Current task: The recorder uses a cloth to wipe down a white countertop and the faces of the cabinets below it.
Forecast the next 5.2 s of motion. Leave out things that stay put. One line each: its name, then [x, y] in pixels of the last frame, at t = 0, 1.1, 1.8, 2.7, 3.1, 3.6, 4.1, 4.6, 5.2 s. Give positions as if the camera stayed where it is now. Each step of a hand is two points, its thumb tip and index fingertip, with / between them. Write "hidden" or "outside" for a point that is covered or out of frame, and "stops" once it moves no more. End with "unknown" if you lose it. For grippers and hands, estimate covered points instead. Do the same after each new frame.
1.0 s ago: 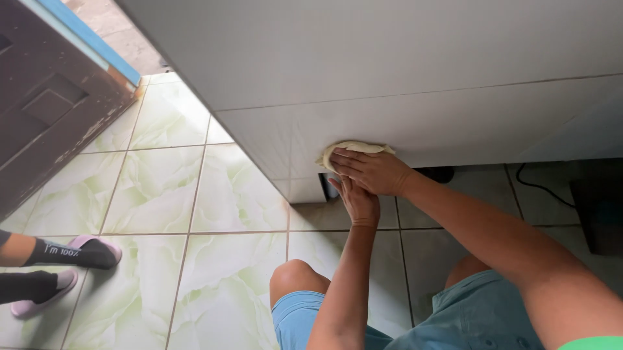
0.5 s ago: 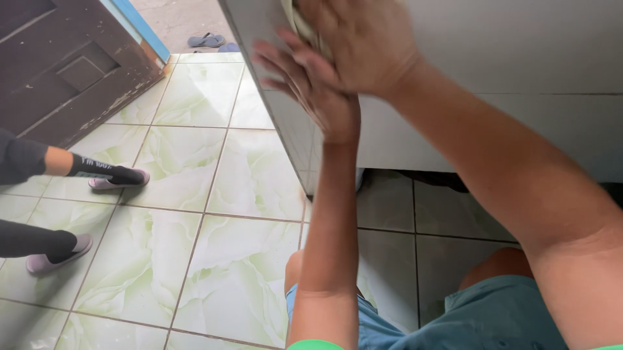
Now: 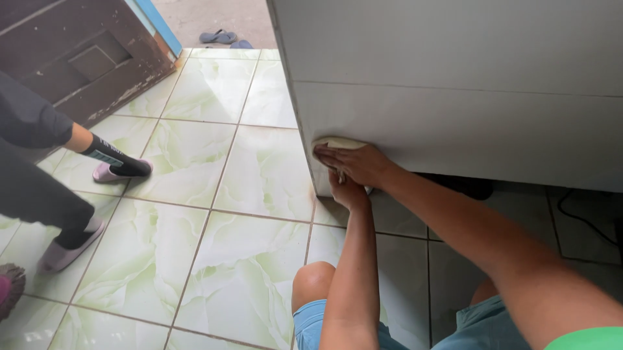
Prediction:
pale yellow cloth: [336, 146] [358, 129] [391, 177] [444, 188] [618, 90] [485, 186] outside [548, 187] outside
left hand: [329, 174]/[333, 160] [373, 164]/[369, 157] [411, 211]/[412, 203] [442, 194]/[452, 187] [599, 118]/outside [484, 194]/[494, 186] outside [547, 200]/[561, 189] outside
right hand: [339, 165]/[317, 151] [361, 159]/[348, 143] [398, 200]/[381, 184] [443, 207]/[448, 192] [577, 123]/[603, 92] [475, 205]/[482, 189] unknown

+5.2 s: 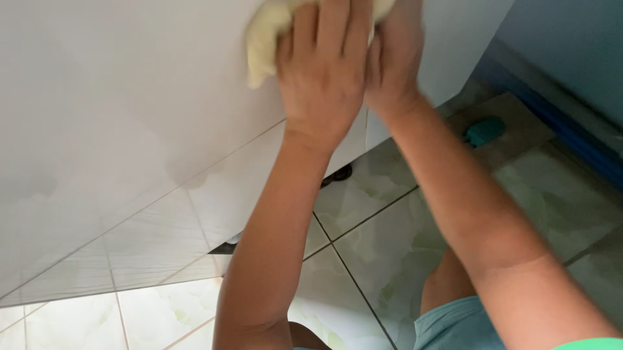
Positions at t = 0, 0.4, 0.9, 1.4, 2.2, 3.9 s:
pale yellow cloth: [292, 19] [357, 154] [389, 126] [424, 95] [365, 33] outside
left hand: [359, 38]/[361, 17] [356, 171]/[361, 158] outside [422, 122]/[432, 104] [344, 89]/[337, 68] outside
right hand: [360, 50]/[360, 16] [355, 172]/[358, 151] outside [416, 115]/[420, 104] [342, 72]/[345, 40] unknown

